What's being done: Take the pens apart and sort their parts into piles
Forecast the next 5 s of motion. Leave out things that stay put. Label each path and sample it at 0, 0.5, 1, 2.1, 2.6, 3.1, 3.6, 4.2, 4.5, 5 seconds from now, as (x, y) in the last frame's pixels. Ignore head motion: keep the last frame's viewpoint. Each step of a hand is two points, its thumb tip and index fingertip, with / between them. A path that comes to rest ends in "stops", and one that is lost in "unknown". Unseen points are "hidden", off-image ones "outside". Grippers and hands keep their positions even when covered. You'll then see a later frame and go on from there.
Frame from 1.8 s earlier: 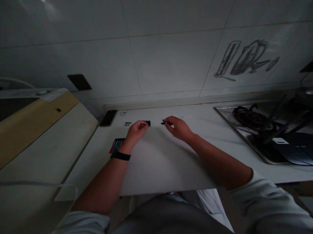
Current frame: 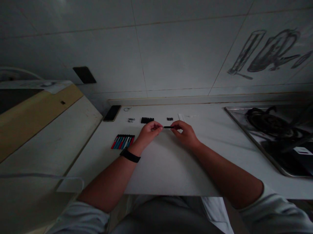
silver pen tip: (162, 127) (162, 128) (163, 128) (163, 128) (163, 128) (163, 128) (160, 134) (158, 131) stops
left hand: (163, 128)/(162, 127) (163, 129)/(161, 128) (163, 128)/(161, 128) (163, 129)/(162, 128) (163, 129)/(162, 128) (163, 129)/(162, 128) (165, 134)/(165, 133) (162, 130)/(163, 130) stops
right hand: (172, 129)/(171, 127) (171, 129)/(170, 128) (171, 129)/(170, 128) (172, 130)/(172, 127) (171, 131)/(170, 128) (171, 132)/(171, 128) (171, 133)/(169, 130) (177, 119)/(173, 117) (177, 119)/(174, 118) (177, 120)/(175, 120)

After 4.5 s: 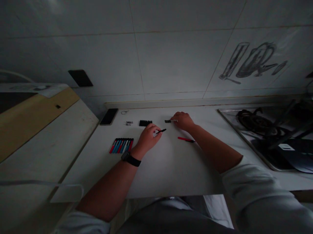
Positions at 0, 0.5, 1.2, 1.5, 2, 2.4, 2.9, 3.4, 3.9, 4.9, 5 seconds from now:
white pen refill: hidden hidden hidden hidden hidden hidden hidden hidden (181, 127) (170, 129) (170, 129)
right hand: (175, 121)/(171, 120) (174, 122)/(172, 122) (171, 126)/(172, 126) (171, 127)/(171, 127) (170, 129)/(169, 129) (171, 127)/(169, 125) (187, 126)/(183, 125) (186, 131)/(184, 130) (184, 132)/(183, 132) (175, 129)/(172, 130) (174, 129)/(172, 130)

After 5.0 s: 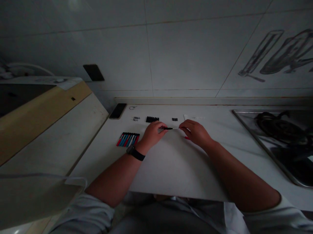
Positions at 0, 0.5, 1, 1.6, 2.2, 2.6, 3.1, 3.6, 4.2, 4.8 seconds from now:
red pen barrel: (187, 138) (187, 138) (187, 138) (187, 138) (189, 138) (187, 126) (188, 123) (182, 129) stops
right hand: (182, 128)/(179, 129) (179, 129)/(175, 128) (176, 131)/(174, 128) (182, 125)/(180, 125) (186, 139)/(190, 139) (185, 127)/(184, 128) (186, 124)/(183, 124) (180, 129)/(177, 128) (178, 131)/(175, 130) (178, 131)/(175, 130)

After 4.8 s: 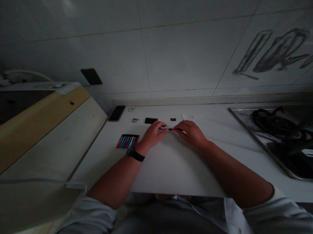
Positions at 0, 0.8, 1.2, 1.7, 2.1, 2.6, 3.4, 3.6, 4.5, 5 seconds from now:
black pen grip section: (170, 129) (170, 130) (169, 131) (170, 130) (169, 131) (168, 128) (177, 126) (183, 127) (183, 127) (195, 120)
red pen barrel: (178, 129) (178, 130) (177, 130) (178, 130) (178, 131) (177, 128) (184, 120) (188, 119) (189, 120) (201, 113)
silver pen tip: hidden hidden hidden hidden hidden hidden (173, 131) (180, 132) (179, 131) (192, 125)
right hand: (176, 130)/(174, 129) (176, 131)/(174, 130) (176, 131)/(173, 130) (176, 131)/(174, 130) (176, 131)/(174, 131) (177, 130)/(175, 129) (187, 117)/(188, 114) (190, 115)/(194, 112) (191, 115)/(195, 113) (205, 107)/(207, 105)

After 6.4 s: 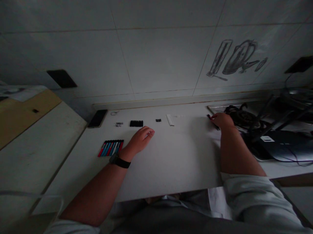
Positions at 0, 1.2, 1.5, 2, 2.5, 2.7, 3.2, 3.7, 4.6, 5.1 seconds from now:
red pen barrel: (120, 147) (120, 147) (120, 147) (120, 147) (130, 147) (138, 146) (154, 142) (157, 135) (152, 134) (150, 133)
left hand: (153, 132)/(155, 135) (154, 133)/(154, 134) (150, 132)/(151, 132) (120, 141)/(120, 137) (133, 143)/(128, 144) (140, 145)/(138, 147) (155, 145)/(154, 143) (158, 136)/(157, 134) (153, 134)/(152, 132) (152, 133)/(151, 130)
right hand: (213, 121)/(212, 119) (208, 113)/(207, 111) (177, 124)/(174, 123) (171, 133)/(168, 134) (170, 133)/(167, 135) (169, 134)/(166, 135) (162, 141)/(158, 139) (162, 139)/(159, 140) (186, 116)/(186, 115) (180, 116)/(178, 115)

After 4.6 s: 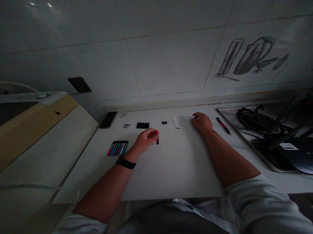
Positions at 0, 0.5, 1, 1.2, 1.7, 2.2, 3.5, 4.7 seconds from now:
red pen barrel: (157, 136) (155, 135) (153, 133) (154, 134) (155, 133) (164, 122) (164, 147) (168, 148)
small white pen clicker part: hidden (185, 117) (158, 129) (160, 129) hidden hidden hidden hidden
left hand: (159, 136)/(158, 134) (158, 135)/(157, 133) (156, 133)/(159, 131) (157, 134)/(159, 132) (159, 134)/(159, 131) (169, 124)/(166, 121) (149, 133)/(152, 132) unknown
right hand: (193, 119)/(193, 117) (187, 118)/(185, 117) (161, 128)/(159, 129) (162, 129)/(159, 130) (162, 130)/(156, 129) (168, 123)/(168, 120) (163, 148)/(163, 147) (163, 139)/(162, 139)

